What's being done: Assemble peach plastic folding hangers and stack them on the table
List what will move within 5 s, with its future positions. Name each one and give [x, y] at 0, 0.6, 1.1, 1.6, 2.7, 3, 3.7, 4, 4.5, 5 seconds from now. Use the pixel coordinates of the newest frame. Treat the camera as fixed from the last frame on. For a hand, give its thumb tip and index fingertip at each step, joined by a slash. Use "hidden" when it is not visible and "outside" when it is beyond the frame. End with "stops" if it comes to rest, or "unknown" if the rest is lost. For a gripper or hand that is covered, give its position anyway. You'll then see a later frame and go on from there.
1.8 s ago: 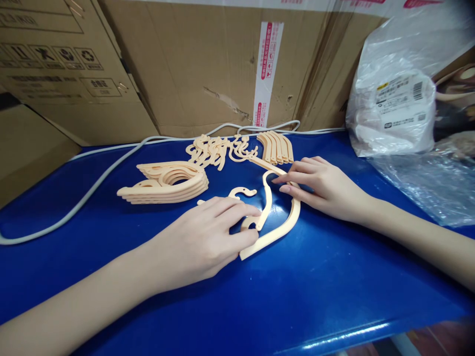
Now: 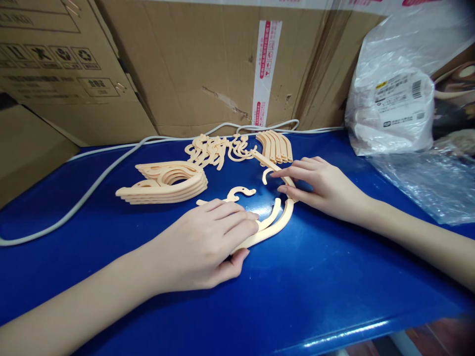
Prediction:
peach plastic folding hanger: [276, 206] [277, 206] [277, 206] [268, 212] [270, 225] [270, 226] [270, 230] [271, 233] [257, 249] [256, 249]
small curved peach hanger piece: [230, 194] [230, 194] [230, 194] [230, 194] [230, 194] [230, 194] [272, 181] [307, 168] [328, 172] [316, 175]
left hand: [245, 241]/[254, 237] [245, 240]/[257, 235] [246, 241]/[258, 235] [245, 240]/[260, 234] [247, 242]/[263, 238] [246, 243]/[264, 240] [247, 250]/[275, 245] [247, 245]/[271, 245] [239, 230]/[244, 252] [253, 239]/[233, 223]
right hand: [280, 188]/[271, 179] [280, 190]/[271, 181] [279, 191]/[270, 181] [283, 201]/[266, 196] [276, 216]/[264, 208] [269, 199]/[259, 193] [291, 159]/[289, 165] [314, 140]/[307, 143] [310, 144]/[305, 147] [290, 182]/[270, 176]

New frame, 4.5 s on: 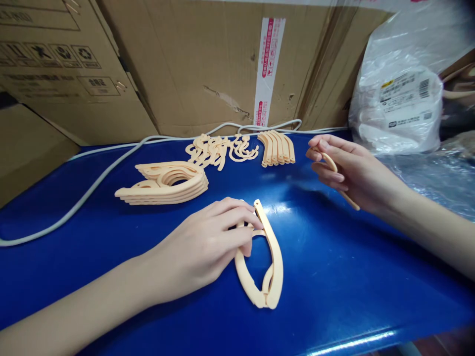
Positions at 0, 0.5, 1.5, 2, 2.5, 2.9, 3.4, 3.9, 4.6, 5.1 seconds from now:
peach plastic folding hanger: [259, 255] [258, 255] [219, 208] [232, 205] [231, 207] [238, 209] [234, 218] [234, 214] [240, 212] [242, 213]
small curved peach hanger piece: [335, 175] [322, 178] [299, 182] [295, 195] [287, 208] [293, 197] [283, 197] [281, 203] [286, 211] [288, 214]
left hand: [240, 235]/[245, 258] [254, 244]/[234, 227] [221, 201]/[223, 201] [231, 206]/[231, 204] [230, 205]/[229, 205] [244, 219]/[244, 215] [251, 234]/[246, 228] [250, 227]/[242, 228] [252, 231]/[254, 226] [253, 232]/[253, 228]
right hand: [315, 144]/[310, 148] [294, 185]/[273, 178] [298, 190]/[285, 190] [291, 199]/[280, 200] [285, 211]/[271, 211] [284, 203]/[273, 194] [284, 200]/[278, 206] [280, 206]/[286, 219] [277, 219]/[275, 220] [282, 219]/[273, 210]

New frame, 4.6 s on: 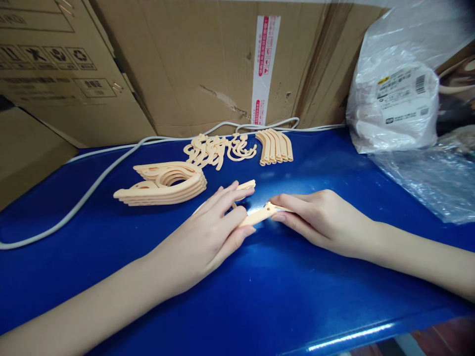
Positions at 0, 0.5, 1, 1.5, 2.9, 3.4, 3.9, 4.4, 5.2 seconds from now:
peach plastic folding hanger: [237, 211] [239, 212] [240, 214] [238, 211] [242, 215] [242, 216] [243, 216] [242, 216] [235, 228]
small curved peach hanger piece: [282, 209] [284, 211] [285, 219] [284, 206] [289, 217] [291, 220] [291, 221] [292, 222] [306, 252]
left hand: [249, 229]/[252, 225] [250, 231]/[251, 226] [251, 233]/[250, 232] [250, 227]/[248, 230] [251, 235]/[256, 229] [254, 235]/[255, 232] [253, 236]/[254, 233] [254, 236]/[252, 236] [241, 216]/[250, 215]
right hand: [274, 217]/[272, 218] [279, 217]/[270, 208] [280, 221]/[267, 207] [269, 213]/[280, 227] [274, 221]/[270, 208] [275, 224]/[272, 214] [276, 226]/[274, 210] [274, 228]/[291, 222] [282, 281]/[284, 239]

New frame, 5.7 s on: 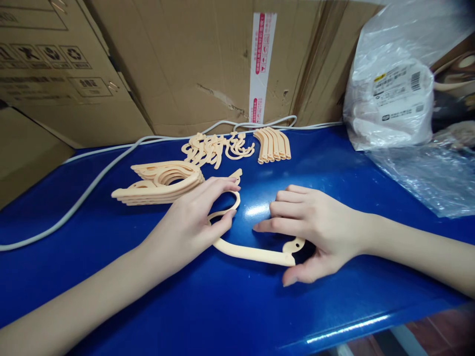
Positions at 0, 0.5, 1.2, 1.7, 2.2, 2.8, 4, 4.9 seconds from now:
peach plastic folding hanger: [231, 225] [230, 223] [230, 223] [231, 225] [235, 222] [238, 216] [260, 215] [248, 204]
small curved peach hanger piece: [296, 244] [290, 232] [270, 219] [246, 238] hidden hidden hidden hidden
left hand: [233, 208]/[241, 191] [233, 207]/[240, 194] [232, 207]/[239, 193] [234, 208]/[242, 193] [237, 211]/[243, 199] [241, 214]/[250, 205] [244, 230]/[249, 191] [246, 234]/[241, 181]
right hand: [279, 284]/[256, 232] [280, 266]/[258, 225] [281, 266]/[263, 224] [278, 263]/[251, 247] [271, 253]/[251, 243] [274, 223]/[260, 220] [271, 220]/[254, 205] [272, 200]/[293, 209]

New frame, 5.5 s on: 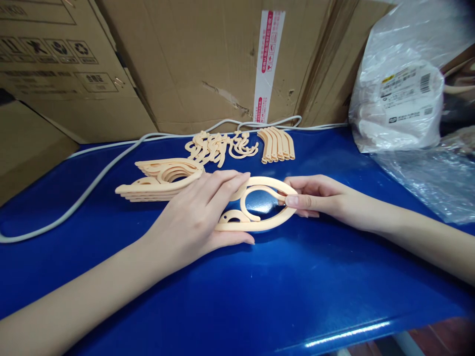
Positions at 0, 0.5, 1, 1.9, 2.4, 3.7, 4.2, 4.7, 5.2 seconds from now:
peach plastic folding hanger: [254, 204] [256, 203] [170, 148] [165, 170] stops
left hand: [254, 237]/[249, 178] [253, 229]/[260, 175] [162, 158]/[166, 123] [151, 185]/[160, 154] [156, 183]/[161, 153] [144, 160]/[143, 151] [139, 160]/[136, 150] [121, 119]/[135, 103] [246, 232]/[259, 203]
right hand: [280, 201]/[295, 212] [282, 200]/[292, 212] [279, 215]/[264, 188] stops

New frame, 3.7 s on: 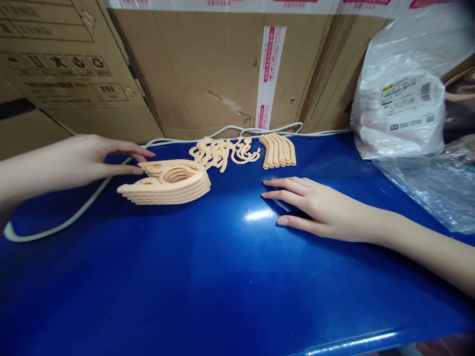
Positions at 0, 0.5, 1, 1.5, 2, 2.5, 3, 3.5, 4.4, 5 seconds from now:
pair of peach hanger arms: [289, 147] [289, 147] [289, 147] [289, 147] [289, 147] [288, 147] [293, 148] [262, 204] [268, 216] [264, 221]
left hand: [152, 166]/[150, 157] [147, 166]/[144, 156] [133, 130]/[146, 114] [246, 237]/[259, 208] [247, 240]/[254, 205] [245, 239]/[252, 205] [245, 239]/[252, 205] [258, 213]/[253, 196] [251, 218]/[248, 216] [254, 230]/[244, 218]
right hand: [279, 223]/[261, 199] [279, 223]/[262, 199] [279, 224]/[262, 199] [279, 222]/[261, 196] [284, 163]/[281, 159] [277, 142]/[286, 140] [282, 143]/[288, 146] [270, 212]/[266, 206] [269, 194]/[271, 187] [234, 156]/[243, 155]

